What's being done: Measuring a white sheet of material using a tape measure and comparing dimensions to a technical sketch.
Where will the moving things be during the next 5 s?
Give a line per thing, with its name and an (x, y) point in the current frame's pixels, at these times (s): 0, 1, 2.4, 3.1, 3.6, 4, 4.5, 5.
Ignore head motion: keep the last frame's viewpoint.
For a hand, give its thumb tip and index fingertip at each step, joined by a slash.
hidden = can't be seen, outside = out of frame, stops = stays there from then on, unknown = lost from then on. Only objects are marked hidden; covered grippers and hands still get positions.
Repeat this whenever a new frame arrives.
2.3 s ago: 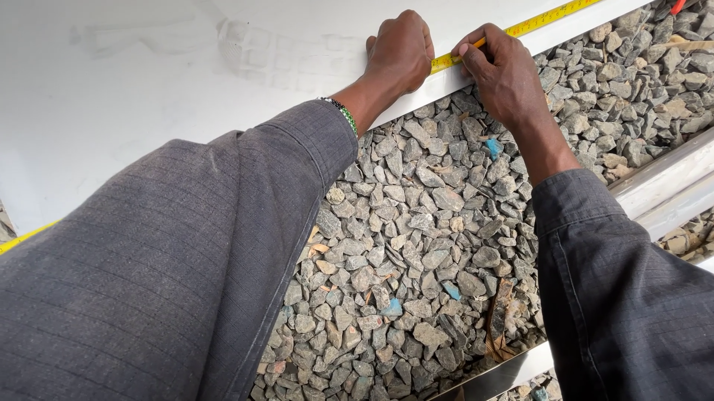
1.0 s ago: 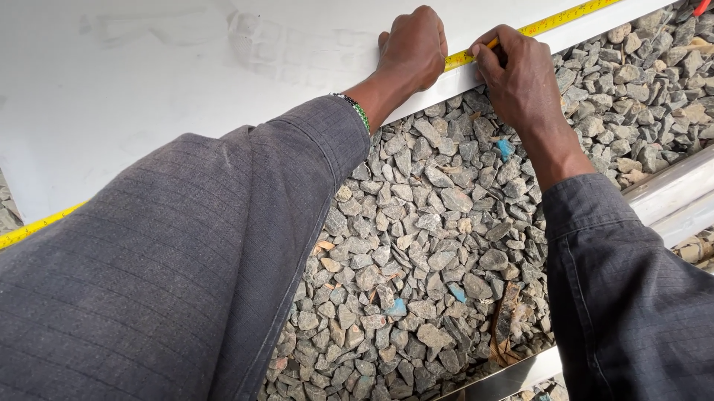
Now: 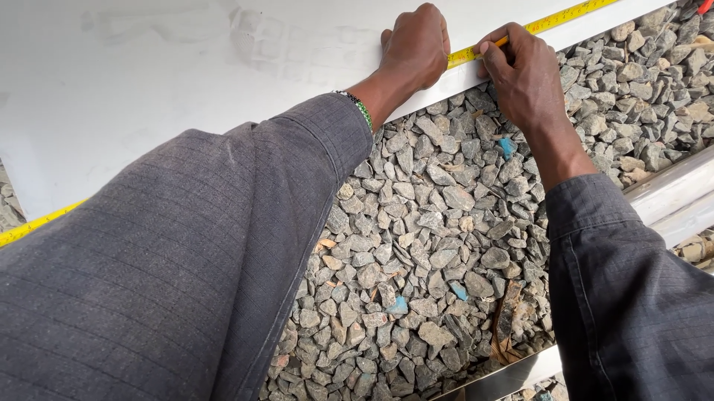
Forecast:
yellow tape measure with red strap: (543, 25) (544, 23) (606, 85) (499, 7) (248, 28) (93, 200) (171, 150) (223, 109)
short orange pencil: (500, 42) (500, 41) outside outside outside (59, 146) (167, 102) (230, 53)
left hand: (423, 55)/(443, 58) (425, 56)/(443, 58) (15, 2)/(23, 12) unknown
right hand: (484, 39)/(481, 53) (484, 36)/(480, 52) (539, 72)/outside (463, 38)/outside (297, 58)/outside (91, 225)/(129, 179) (193, 164)/(203, 135) (253, 122)/(262, 97)

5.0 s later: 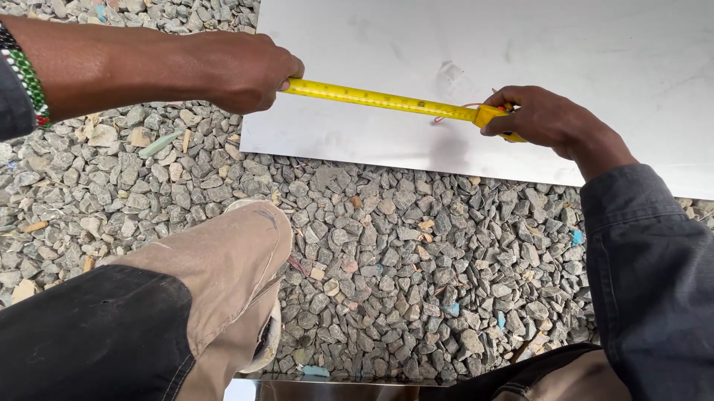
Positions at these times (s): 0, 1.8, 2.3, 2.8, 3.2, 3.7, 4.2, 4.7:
yellow tape measure with red strap: (493, 119) (577, 185) (473, 155) (603, 190) (545, 156) (539, 153) (558, 152) (555, 156)
short orange pencil: (494, 91) (573, 162) (598, 173) (620, 183) hidden hidden hidden hidden
left hand: (269, 87)/(281, 94) (196, 114)/(211, 117) (239, 128)/(241, 130) (250, 113)/(258, 115) (310, 106)/(309, 93) (281, 58)/(281, 56) (271, 112)/(273, 111) (270, 102)/(268, 107)
right hand: (484, 132)/(484, 120) (565, 190)/(570, 178) unknown

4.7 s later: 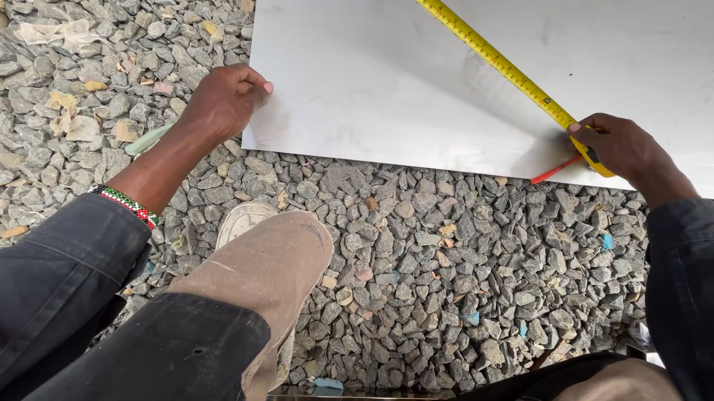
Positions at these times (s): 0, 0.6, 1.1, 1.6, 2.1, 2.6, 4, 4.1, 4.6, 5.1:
yellow tape measure with red strap: (590, 151) (582, 148) (581, 148) (581, 148) (581, 148) (577, 142) stops
left hand: (270, 89)/(268, 94) (267, 93)/(266, 93) (262, 83)/(266, 94) (264, 82)/(266, 96) (237, 106)/(268, 95) (246, 101)/(266, 95) (241, 99)/(239, 93) (240, 99)/(238, 93) (247, 95)/(244, 94) (255, 55)/(250, 39)
right hand: (570, 127)/(576, 146) (564, 124)/(569, 142) (562, 125)/(568, 140) (562, 125)/(566, 140) (562, 124)/(568, 141) (559, 119)/(563, 135) (557, 121)/(565, 132) (556, 121)/(565, 132) (556, 120)/(565, 130) (561, 113)/(565, 124)

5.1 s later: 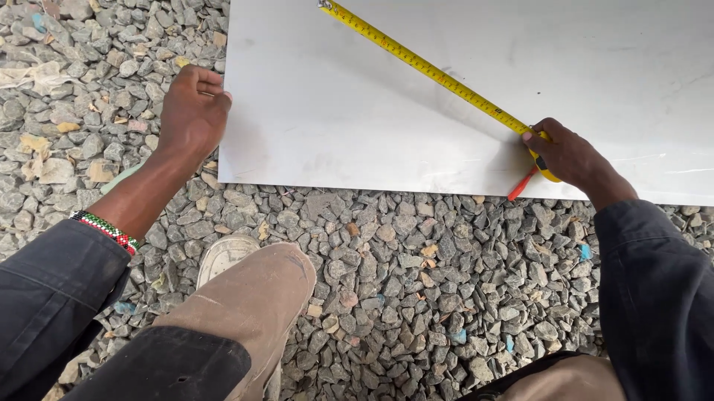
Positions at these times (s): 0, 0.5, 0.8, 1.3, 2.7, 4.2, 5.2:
yellow tape measure with red strap: (542, 158) (534, 105) outside outside outside (290, 25) (287, 102)
short orange pencil: hidden hidden hidden hidden hidden outside (268, 83)
left hand: (226, 97)/(220, 81) outside outside outside outside (279, 179)/(283, 184) (284, 176)/(285, 179)
right hand: (528, 134)/(532, 143) (523, 78)/(522, 99) outside outside outside outside (266, 84)/(267, 95)

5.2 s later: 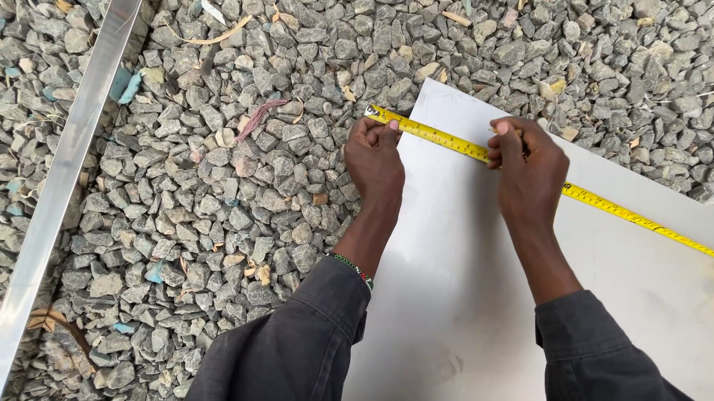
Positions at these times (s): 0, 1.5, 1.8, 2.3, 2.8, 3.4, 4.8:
yellow tape measure with red strap: (474, 151) (513, 168) stops
short orange pencil: (504, 130) (440, 134) (441, 134) (443, 136) (434, 136) (429, 137) (428, 139)
left hand: (393, 123)/(389, 123) (388, 126)/(373, 120) stops
right hand: (505, 126)/(491, 126) (436, 132)/(431, 121) (435, 131)/(431, 120) (438, 130)/(433, 119) (425, 140)/(417, 132) (422, 141)/(415, 133) (420, 137)/(410, 134)

